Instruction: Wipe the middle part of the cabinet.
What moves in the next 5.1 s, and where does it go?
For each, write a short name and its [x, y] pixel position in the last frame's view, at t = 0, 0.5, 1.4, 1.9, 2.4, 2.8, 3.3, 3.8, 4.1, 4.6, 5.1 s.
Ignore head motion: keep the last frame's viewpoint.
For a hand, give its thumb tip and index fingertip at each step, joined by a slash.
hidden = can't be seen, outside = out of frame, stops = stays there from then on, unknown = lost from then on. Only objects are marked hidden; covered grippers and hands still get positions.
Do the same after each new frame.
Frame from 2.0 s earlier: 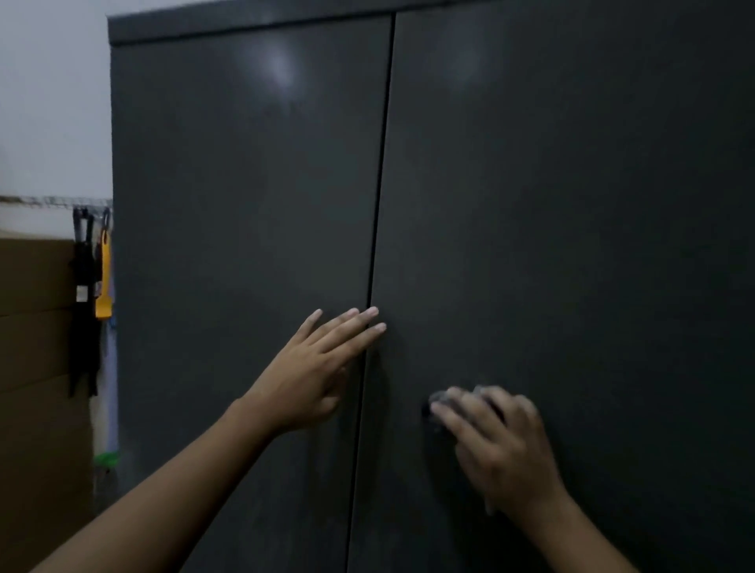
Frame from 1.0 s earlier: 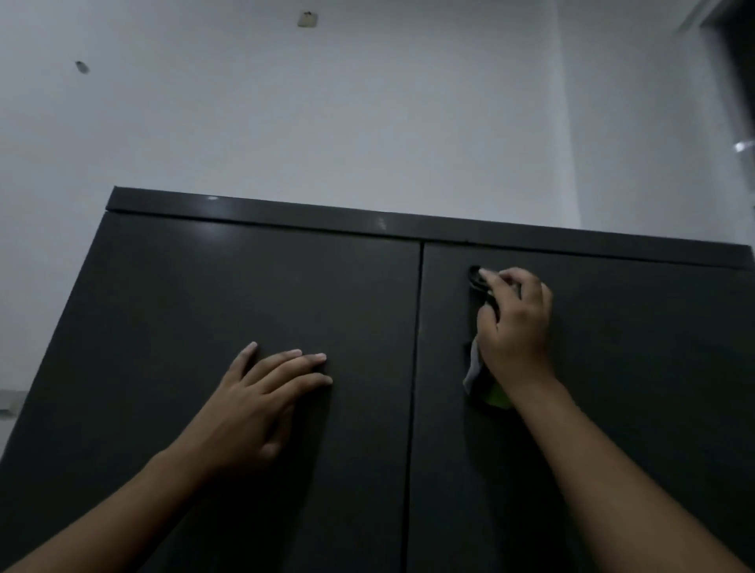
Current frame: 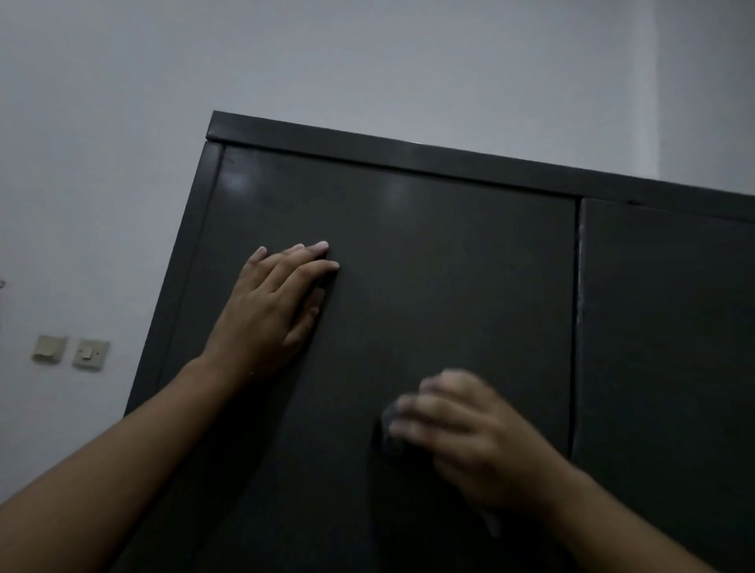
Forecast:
grey and green cleaning cloth: [419, 443] [358, 382] [259, 206] [211, 356] [221, 453] [199, 415] [194, 428] [196, 461] outside outside outside
left hand: [318, 296]/[330, 263] [311, 306]/[328, 270] [187, 311]/[178, 271] [143, 376]/[166, 341] [141, 391]/[169, 350] [124, 461]/[149, 400] [106, 479]/[132, 430] [101, 479]/[128, 436] [99, 517]/[129, 457] outside outside
right hand: [426, 429]/[396, 419] [365, 376]/[335, 355] [250, 173]/[236, 149] [185, 342]/[153, 333] [194, 466]/[162, 442] [183, 394]/[167, 363] [188, 418]/[172, 379] [165, 458]/[147, 426] outside outside outside

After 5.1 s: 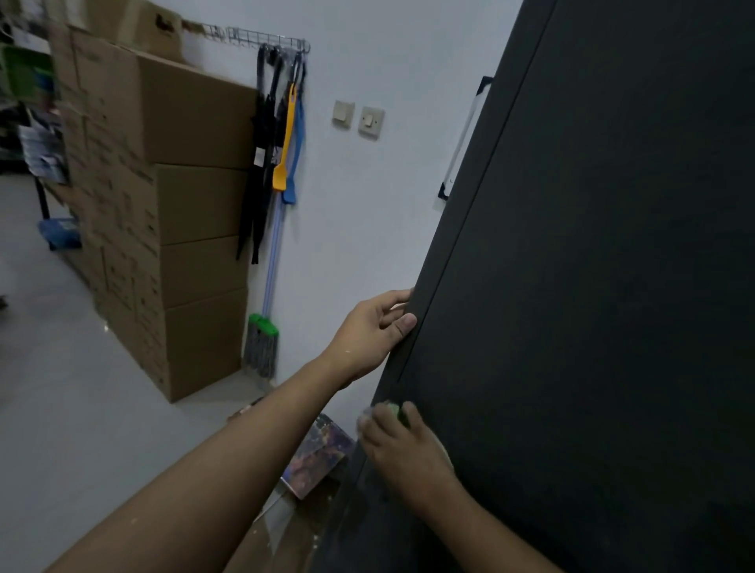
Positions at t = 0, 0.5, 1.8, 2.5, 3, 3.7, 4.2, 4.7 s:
grey and green cleaning cloth: [392, 425] [382, 422] [383, 470] [385, 454] [410, 486] outside outside [582, 544]
left hand: [413, 316]/[418, 295] [413, 320]/[424, 296] [413, 329]/[417, 299] [394, 364]/[401, 349] [375, 400]/[387, 408] [423, 544]/[415, 505] outside [551, 525]/[591, 497]
right hand: [397, 467]/[362, 418] [387, 460]/[364, 426] [394, 497]/[365, 459] [381, 488]/[367, 451] [408, 525]/[390, 487] outside/[469, 572] outside outside

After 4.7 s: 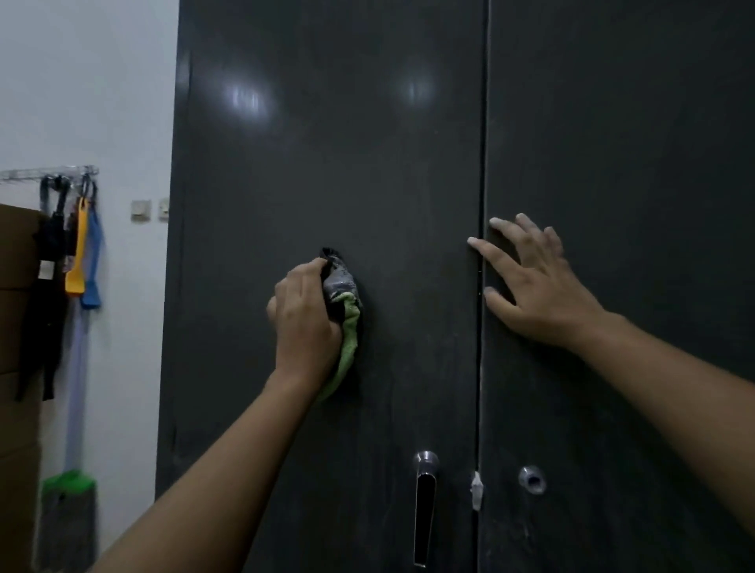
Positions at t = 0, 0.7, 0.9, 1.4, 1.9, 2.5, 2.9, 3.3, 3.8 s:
grey and green cleaning cloth: [340, 313] [446, 382] [433, 387] [327, 291] [430, 295] [461, 144] [460, 239] [464, 348] [570, 271]
left hand: [314, 310]/[320, 262] [458, 408]/[466, 346] [457, 407]/[458, 354] [328, 279]/[310, 242] [447, 296]/[464, 246] [477, 132]/[501, 84] [469, 240]/[504, 195] [477, 362]/[527, 319] [571, 234]/[579, 189]
right hand: [486, 292]/[476, 237] [488, 298]/[480, 245] [489, 299]/[481, 246] [488, 298]/[480, 247] [506, 292]/[487, 235] [507, 289]/[492, 228] [532, 288]/[499, 233] [626, 305]/[608, 245] [662, 348]/[653, 275]

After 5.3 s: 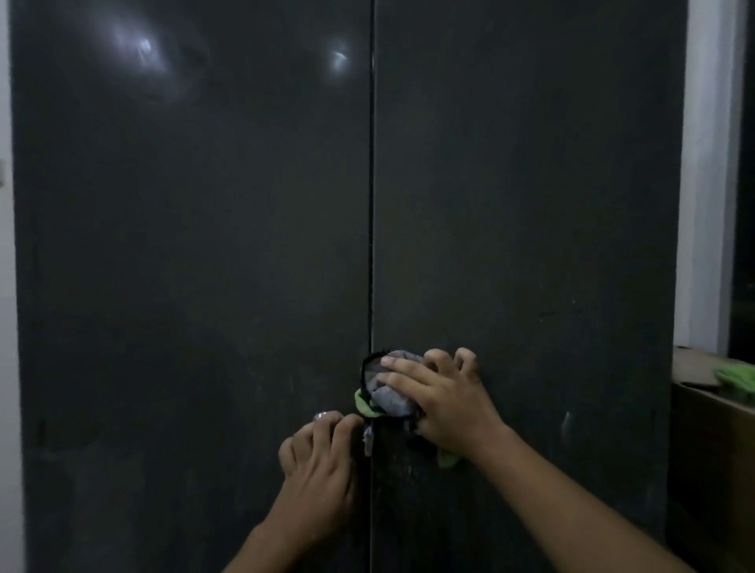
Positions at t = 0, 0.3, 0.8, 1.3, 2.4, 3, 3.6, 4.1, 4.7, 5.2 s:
grey and green cleaning cloth: [399, 390] [453, 301] [410, 375] [386, 395] [462, 396] [553, 364] [606, 354] [532, 358] [509, 338] [508, 325]
left hand: [357, 462]/[362, 417] [336, 475]/[360, 413] [335, 462]/[336, 415] [327, 447]/[318, 447] [328, 483]/[318, 449] [425, 410]/[438, 386] [421, 424]/[434, 430] [425, 487]/[448, 448] [430, 426]/[441, 377] [433, 423]/[434, 380]
right hand: [415, 417]/[384, 376] [463, 321]/[443, 275] [399, 389]/[385, 365] [376, 405]/[358, 391] [452, 401]/[446, 373] [554, 336]/[568, 313] [601, 327]/[614, 299] [524, 371]/[507, 350] [503, 351]/[483, 332] [500, 330]/[492, 300]

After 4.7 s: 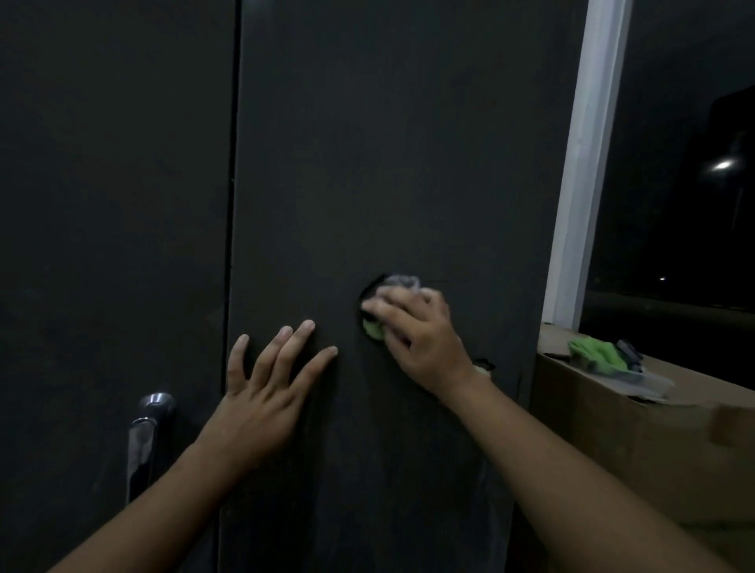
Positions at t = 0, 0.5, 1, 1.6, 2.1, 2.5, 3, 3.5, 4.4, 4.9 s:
grey and green cleaning cloth: [395, 307] [395, 293] [384, 392] [504, 442] [458, 411] [480, 419] [426, 506] [515, 476] [518, 473] [450, 434]
left hand: [299, 405]/[319, 348] [303, 402]/[310, 352] [285, 431]/[301, 404] [371, 390]/[380, 359] [374, 392]/[378, 359] [371, 397]/[376, 367] [372, 397]/[378, 365] [372, 401]/[374, 366] [372, 402]/[375, 367] [307, 423]/[330, 378]
right hand: [388, 321]/[369, 299] [387, 298]/[380, 264] [385, 404]/[361, 393] [516, 403]/[524, 380] [443, 416]/[434, 393] [471, 397]/[470, 374] [385, 524]/[357, 512] [513, 448]/[520, 428] [519, 435]/[528, 414] [448, 396]/[461, 369]

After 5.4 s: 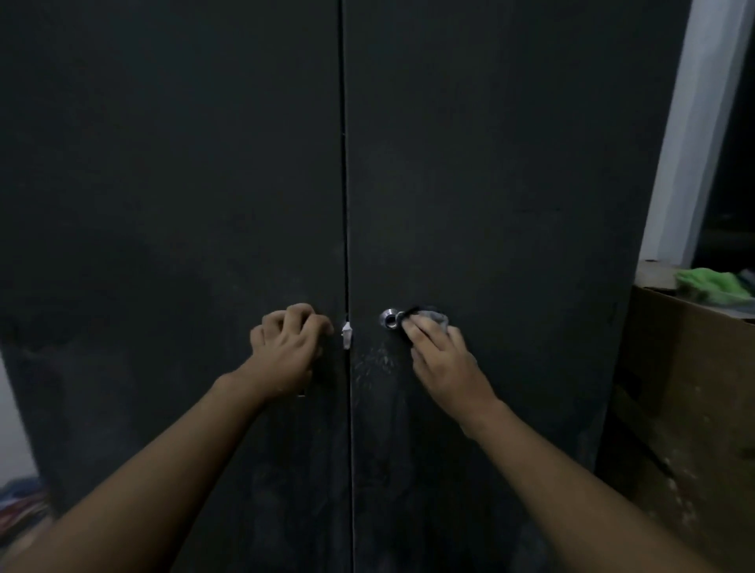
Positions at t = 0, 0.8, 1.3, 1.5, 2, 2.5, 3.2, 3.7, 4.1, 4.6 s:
grey and green cleaning cloth: [427, 328] [395, 392] [396, 383] [411, 367] [399, 368] [415, 380] [408, 348] [439, 351] [412, 339] [440, 368]
left hand: [318, 347]/[332, 322] [324, 357]/[335, 321] [317, 352]/[328, 317] [308, 361]/[321, 326] [299, 363]/[311, 323] [302, 363]/[313, 326] [303, 364]/[316, 333] stops
right hand: [416, 353]/[406, 320] [388, 418]/[357, 398] [387, 393]/[364, 377] [400, 366]/[381, 338] [390, 373]/[372, 332] [412, 392]/[380, 354] [404, 348]/[377, 327] [431, 355]/[416, 311] [411, 340]/[387, 311] [439, 380]/[411, 340]

